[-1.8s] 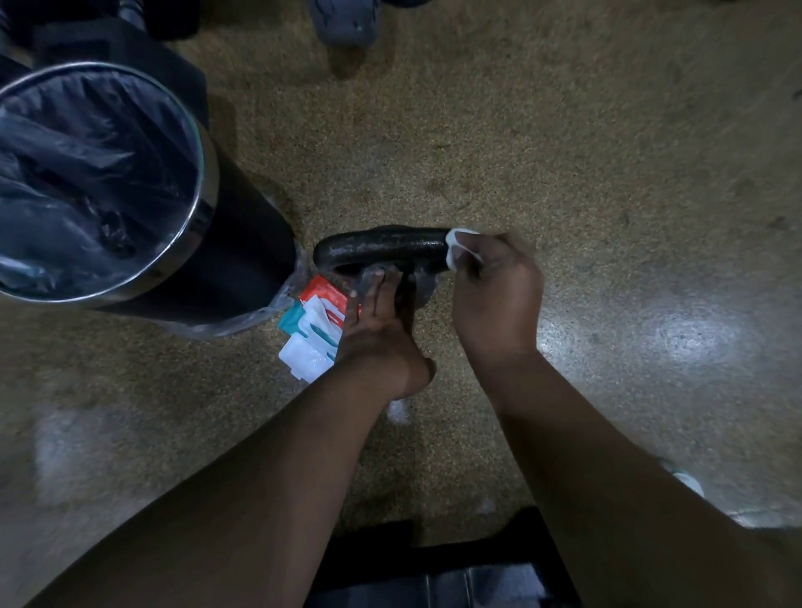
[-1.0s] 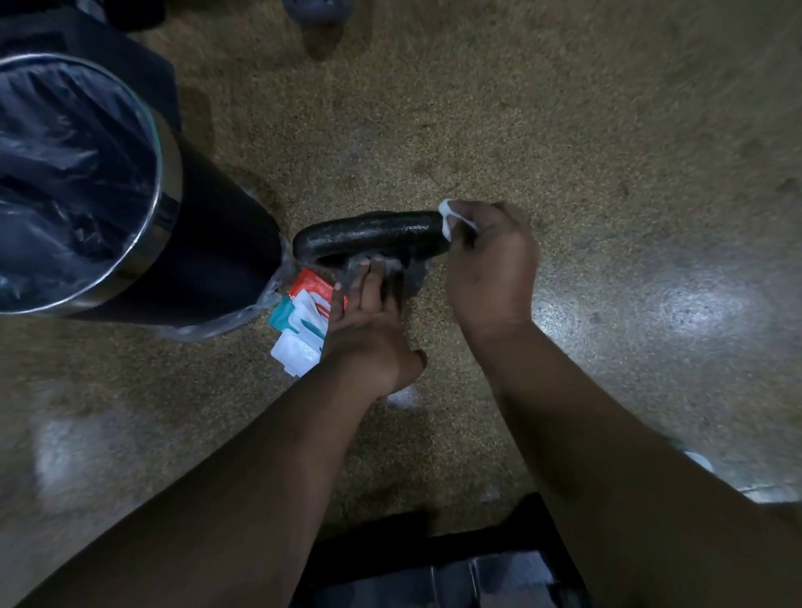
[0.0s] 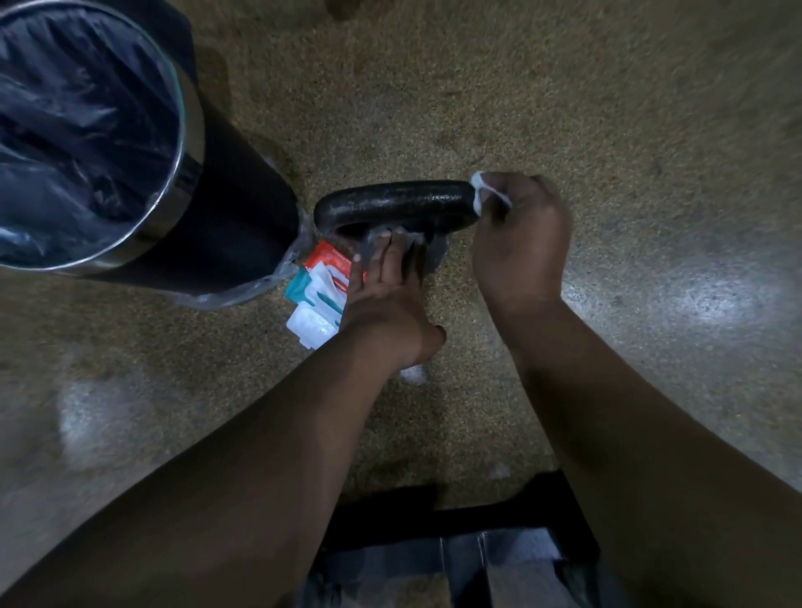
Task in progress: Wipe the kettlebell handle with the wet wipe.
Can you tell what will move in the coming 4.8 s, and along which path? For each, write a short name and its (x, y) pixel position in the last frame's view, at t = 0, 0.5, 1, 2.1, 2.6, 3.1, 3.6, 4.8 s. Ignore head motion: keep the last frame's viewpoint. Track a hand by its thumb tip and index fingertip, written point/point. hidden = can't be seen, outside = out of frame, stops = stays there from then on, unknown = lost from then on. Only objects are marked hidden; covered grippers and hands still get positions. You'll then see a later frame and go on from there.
white wet wipe: (484, 191) (478, 201) (487, 198) (481, 208) (488, 200) (485, 206) stops
right hand: (492, 192)/(481, 175) (485, 205)/(477, 187) (492, 202)/(486, 183) (488, 205)/(483, 194) (491, 199)/(487, 183) (490, 207)/(487, 192) (496, 202)/(494, 195) (493, 204)/(489, 201)

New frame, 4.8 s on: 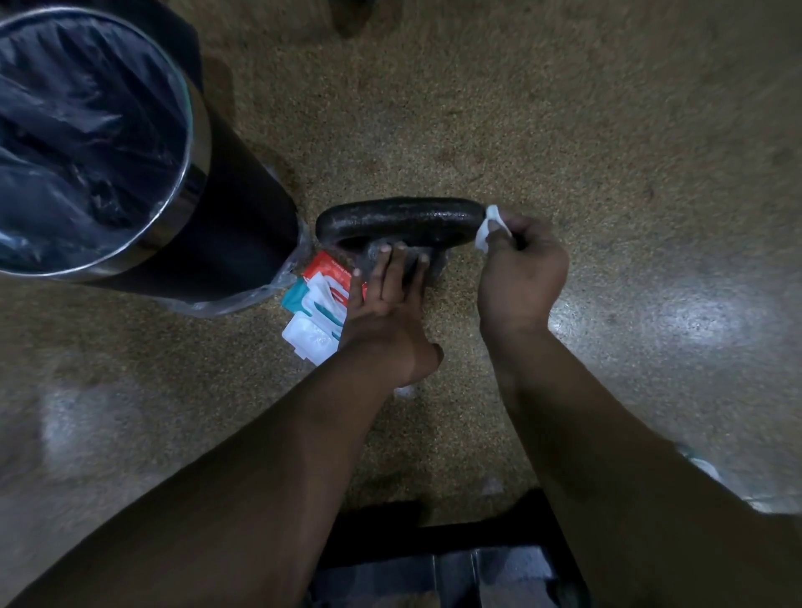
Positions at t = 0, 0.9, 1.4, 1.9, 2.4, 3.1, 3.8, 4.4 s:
right hand: (494, 223)/(491, 219) (487, 229)/(485, 221) (492, 226)/(490, 220) (488, 225)/(487, 225) (487, 231)/(489, 223) (487, 234)/(487, 227) (486, 236)/(489, 228) (481, 237)/(488, 233)

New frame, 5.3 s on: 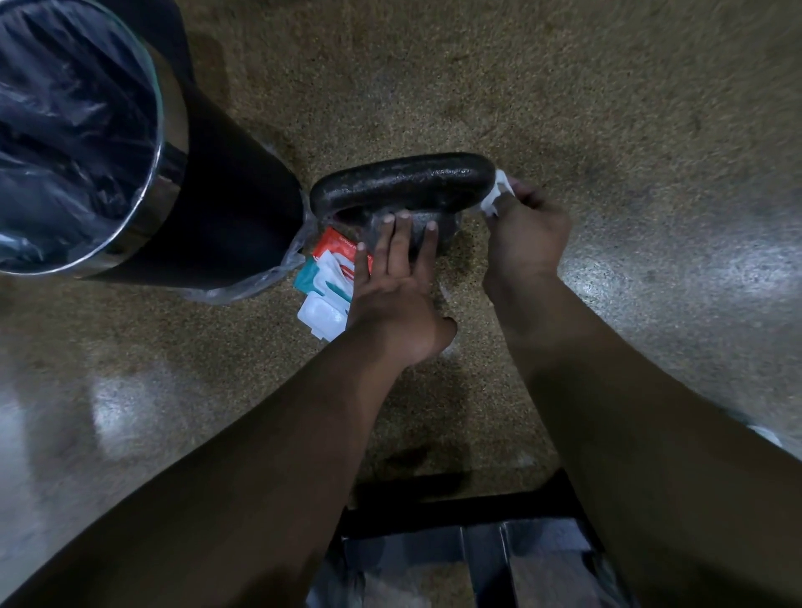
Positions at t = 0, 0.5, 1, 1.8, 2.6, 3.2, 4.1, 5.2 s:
white wet wipe: (496, 192) (489, 203) (494, 196) (492, 198) (484, 208) (492, 200) (480, 213) (479, 216)
left hand: (445, 321)/(426, 218) (447, 320)/(427, 219) (447, 320)/(427, 219) (449, 319)/(428, 218) (451, 318)/(428, 218) (452, 319)/(427, 219) (450, 307)/(405, 212) (441, 313)/(406, 214)
right hand: (489, 185)/(491, 184) (482, 207)/(492, 197) (485, 199)/(492, 191) (482, 204)/(490, 188) (476, 212)/(484, 193) (486, 207)/(490, 185) (477, 216)/(478, 199) (477, 219)/(477, 203)

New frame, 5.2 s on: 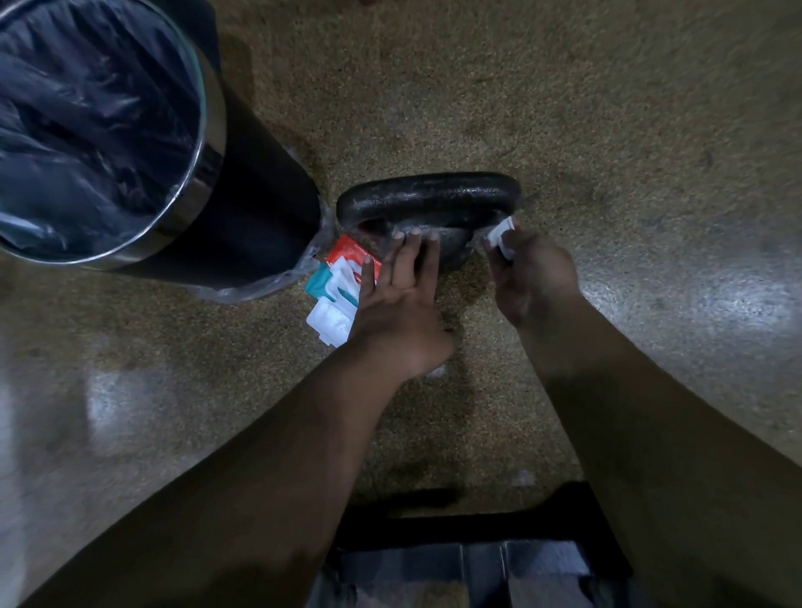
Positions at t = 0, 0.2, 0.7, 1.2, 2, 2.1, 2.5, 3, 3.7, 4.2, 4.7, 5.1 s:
white wet wipe: (501, 234) (500, 230) (496, 236) (503, 229) (495, 233) (497, 235) (497, 234) (490, 235) (492, 237) (500, 231) (501, 237) (466, 226)
right hand: (498, 238)/(500, 222) (496, 229)/(499, 215) (493, 240)/(493, 221) (502, 225)/(505, 211) (490, 235)/(495, 218) (493, 239)/(495, 221) (493, 232)/(496, 219) (487, 241)/(490, 225) (489, 241)/(490, 227) (498, 228)/(501, 214) (496, 239)/(491, 218) (459, 237)/(456, 214)

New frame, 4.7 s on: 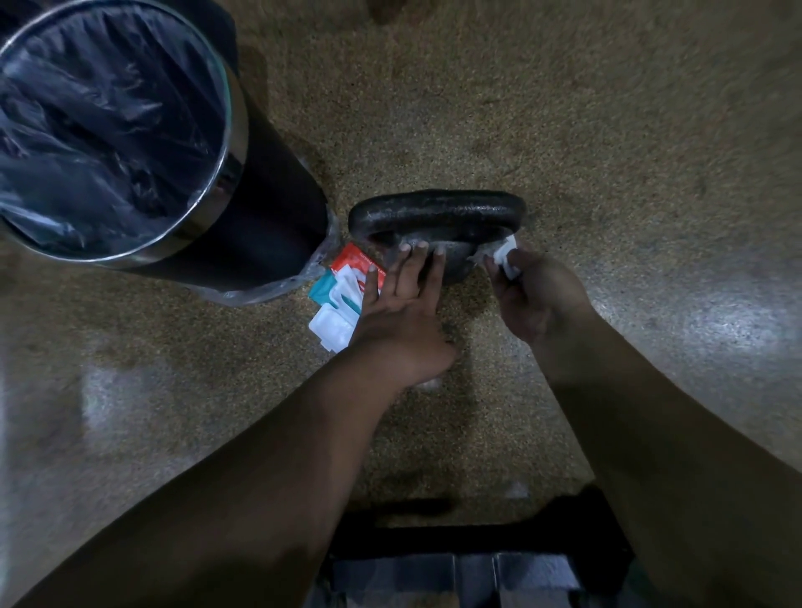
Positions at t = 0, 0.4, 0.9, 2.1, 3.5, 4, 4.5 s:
white wet wipe: (505, 253) (471, 241) (487, 239) (494, 243) (486, 239) (471, 241) (482, 238)
right hand: (500, 255)/(496, 235) (465, 252)/(462, 229) (480, 229)/(479, 225) (485, 238)/(487, 228) (483, 236)/(485, 224) (470, 244)/(467, 229) (482, 235)/(481, 225)

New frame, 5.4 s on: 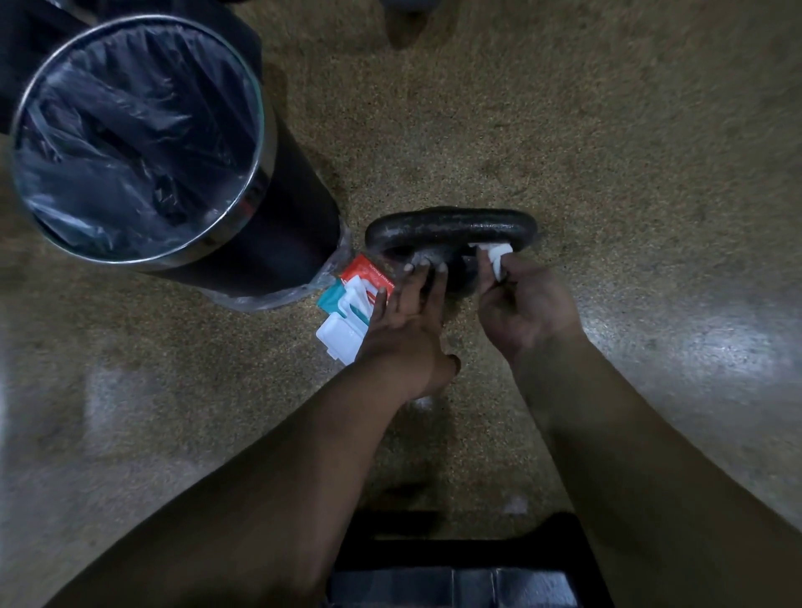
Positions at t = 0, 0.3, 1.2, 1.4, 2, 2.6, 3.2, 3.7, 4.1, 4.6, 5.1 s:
white wet wipe: (496, 256) (498, 255) (477, 255) (485, 254) (492, 256) (482, 255) (484, 254) (492, 253) (486, 250) (474, 256) (478, 249)
left hand: (455, 357)/(439, 260) (455, 357)/(439, 262) (465, 346)/(425, 259) (464, 341)/(417, 260) (456, 342)/(417, 258) (457, 336)/(418, 261) (455, 334)/(417, 265) (457, 338)/(418, 263) (455, 340)/(419, 263) (450, 345)/(420, 265) (456, 340)/(418, 262)
right hand: (493, 251)/(491, 240) (496, 253)/(493, 243) (477, 256)/(469, 244) (483, 250)/(482, 239) (488, 256)/(486, 245) (479, 259)/(479, 244) (482, 257)/(486, 246) (486, 252)/(485, 239) (482, 247)/(482, 237) (471, 256)/(471, 240) (475, 248)/(477, 237)

